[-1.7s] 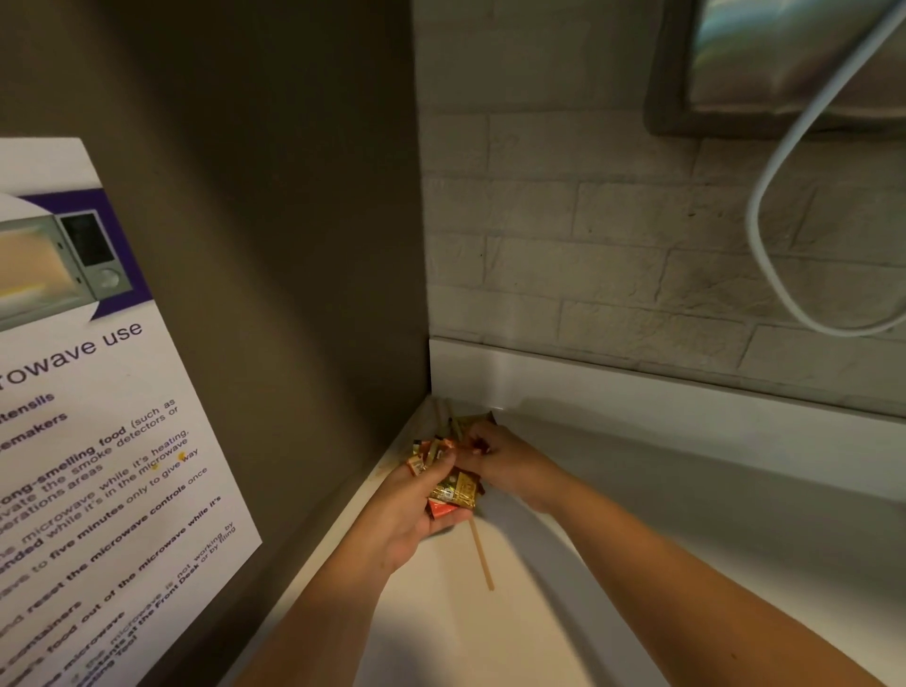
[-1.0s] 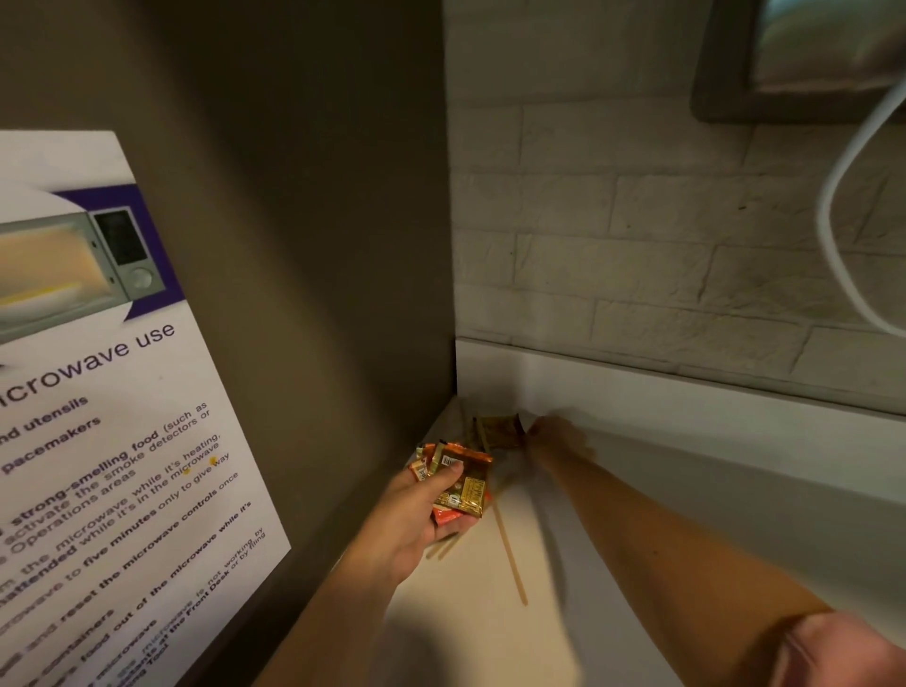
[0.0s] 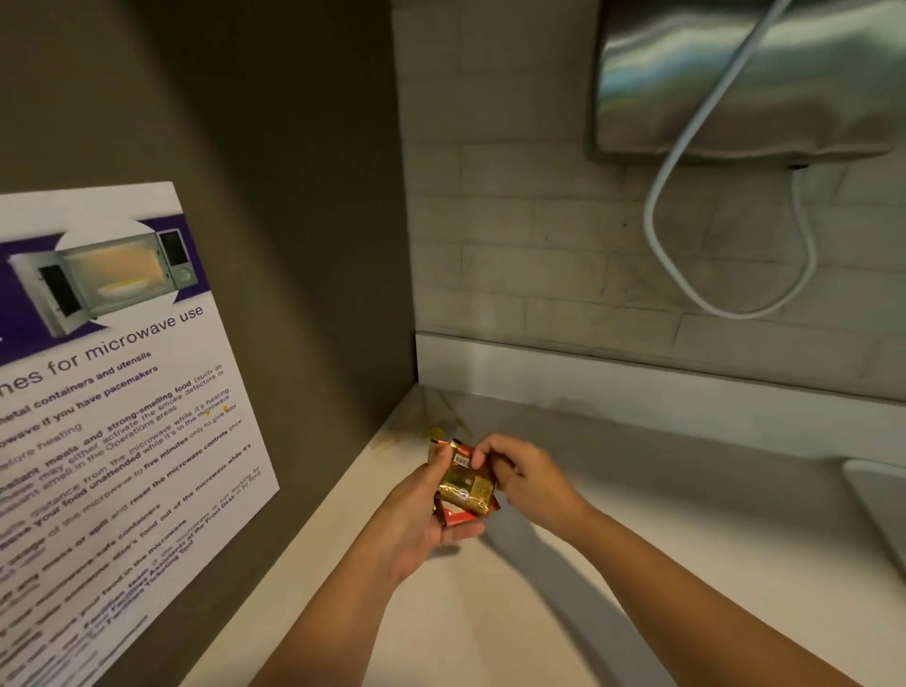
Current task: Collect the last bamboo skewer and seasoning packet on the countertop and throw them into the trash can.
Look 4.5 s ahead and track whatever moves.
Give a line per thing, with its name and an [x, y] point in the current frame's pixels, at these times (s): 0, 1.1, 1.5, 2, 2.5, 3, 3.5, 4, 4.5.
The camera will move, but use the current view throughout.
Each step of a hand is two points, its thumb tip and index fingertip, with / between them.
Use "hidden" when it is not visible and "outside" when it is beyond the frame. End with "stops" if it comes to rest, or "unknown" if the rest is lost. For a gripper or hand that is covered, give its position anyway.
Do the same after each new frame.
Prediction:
bunch of gold and orange seasoning packets: [462, 489] outside outside hidden hidden hidden hidden hidden hidden
left hand: [450, 448]/[478, 469] outside outside unknown
right hand: [494, 457]/[474, 468] outside outside unknown

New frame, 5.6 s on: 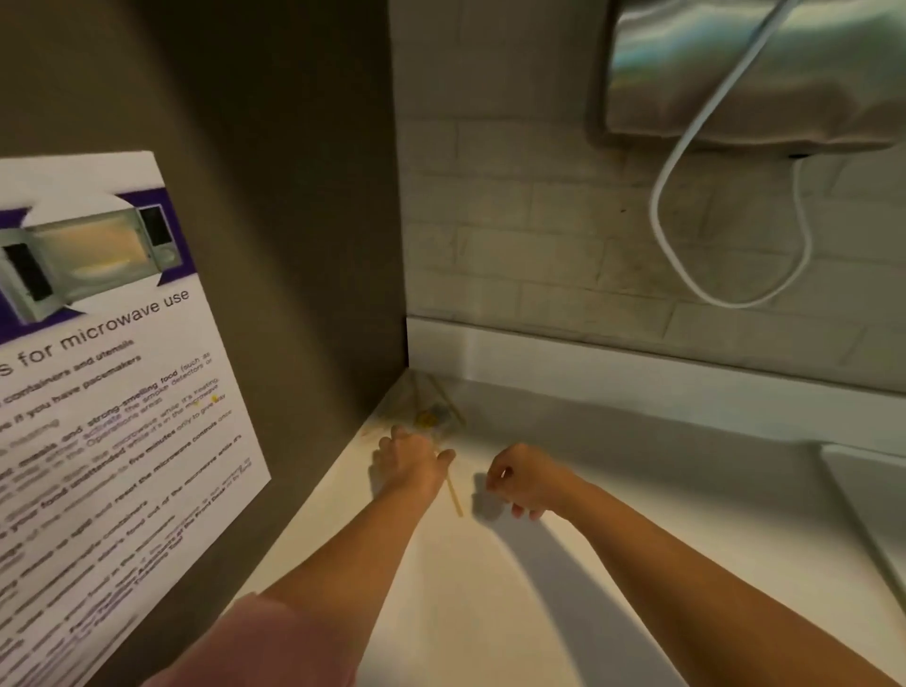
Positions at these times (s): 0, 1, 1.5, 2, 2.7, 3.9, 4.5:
bundle of bamboo skewers: [450, 484] [430, 455] [369, 396] [365, 389] [359, 394] [372, 406] [359, 405]
left hand: [449, 447]/[419, 444] [411, 473]/[410, 468] [367, 414]/[373, 414] [364, 411]/[377, 416] [358, 415]/[371, 418] [378, 390]/[393, 396] [367, 388]/[374, 402]
right hand: [491, 481]/[489, 494] [476, 448]/[470, 458] [409, 424]/[399, 394] [411, 413]/[405, 416] [431, 427]/[430, 428] [380, 408]/[378, 424] [392, 402]/[395, 405]

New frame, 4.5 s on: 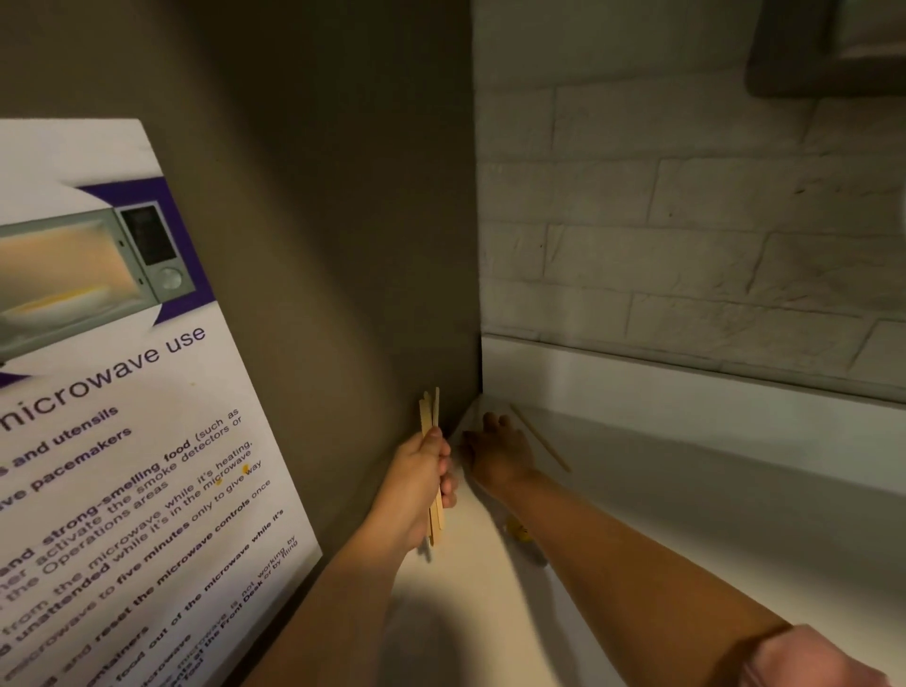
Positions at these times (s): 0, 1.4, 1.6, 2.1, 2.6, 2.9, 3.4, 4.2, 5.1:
bundle of bamboo skewers: [432, 465] [456, 484] [454, 487] [454, 491] [473, 471] [473, 491] [461, 506] [559, 565] outside
bamboo skewer: [539, 438] [510, 458] [513, 459] [526, 449] [502, 491] hidden hidden hidden hidden
yellow and silver seasoning packet: [522, 535] [522, 535] [522, 535] [522, 535] [522, 535] [522, 535] [554, 578] hidden hidden
left hand: [437, 430]/[448, 450] [462, 451]/[474, 473] [458, 453]/[472, 475] [452, 458]/[469, 473] [491, 447]/[500, 464] [470, 451]/[487, 473] [463, 461]/[473, 478] [551, 516]/[591, 532] unknown
right hand: [464, 440]/[467, 441] [529, 479]/[533, 462] [523, 477]/[534, 457] [533, 473]/[531, 465] [490, 492]/[488, 516] [520, 478]/[507, 494] [530, 555]/[534, 529] [576, 549]/[564, 563] unknown

